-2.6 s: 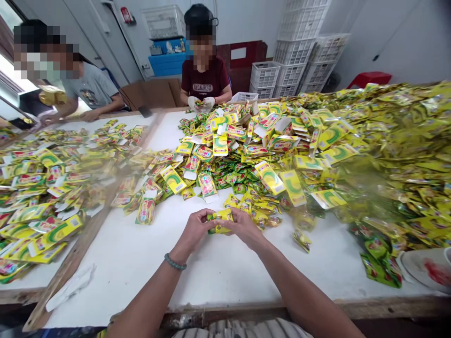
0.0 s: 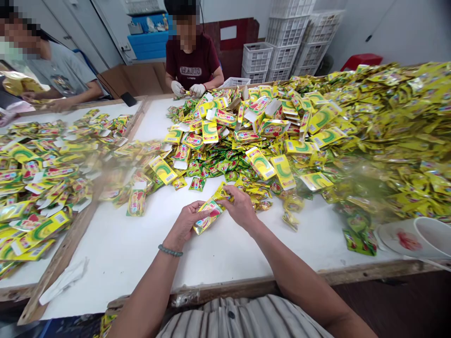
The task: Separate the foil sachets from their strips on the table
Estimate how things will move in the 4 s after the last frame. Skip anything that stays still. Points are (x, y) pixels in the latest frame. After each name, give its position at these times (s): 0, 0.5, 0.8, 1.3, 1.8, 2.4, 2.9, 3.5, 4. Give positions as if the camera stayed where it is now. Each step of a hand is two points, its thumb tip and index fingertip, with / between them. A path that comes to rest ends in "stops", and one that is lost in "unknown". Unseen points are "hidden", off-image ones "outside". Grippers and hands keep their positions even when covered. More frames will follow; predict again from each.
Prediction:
green foil sachet: (197, 183) (197, 183) (197, 183) (197, 183) (197, 183) (205, 204) (208, 215) (214, 209) (213, 210)
yellow foil sachet: hidden hidden hidden hidden (221, 193) (222, 196) (213, 209) (219, 203) (219, 205)
yellow carton with green arc: (163, 170) (163, 170) (163, 170) (163, 170) (163, 170) (163, 170) (163, 170) (162, 170) (172, 180)
left hand: (212, 211)/(210, 206) (215, 209)/(210, 203) (212, 206)/(207, 203) (211, 215)/(211, 210) (146, 176)/(142, 178) (211, 208)/(206, 202) (213, 212)/(210, 212) (169, 173)/(163, 169) (178, 187)/(174, 176)
right hand: (219, 199)/(219, 191) (219, 196)/(224, 199) (211, 207)/(215, 201) (209, 210)/(207, 196) (225, 199)/(221, 197) (221, 196)/(224, 197) (215, 209)/(215, 209) stops

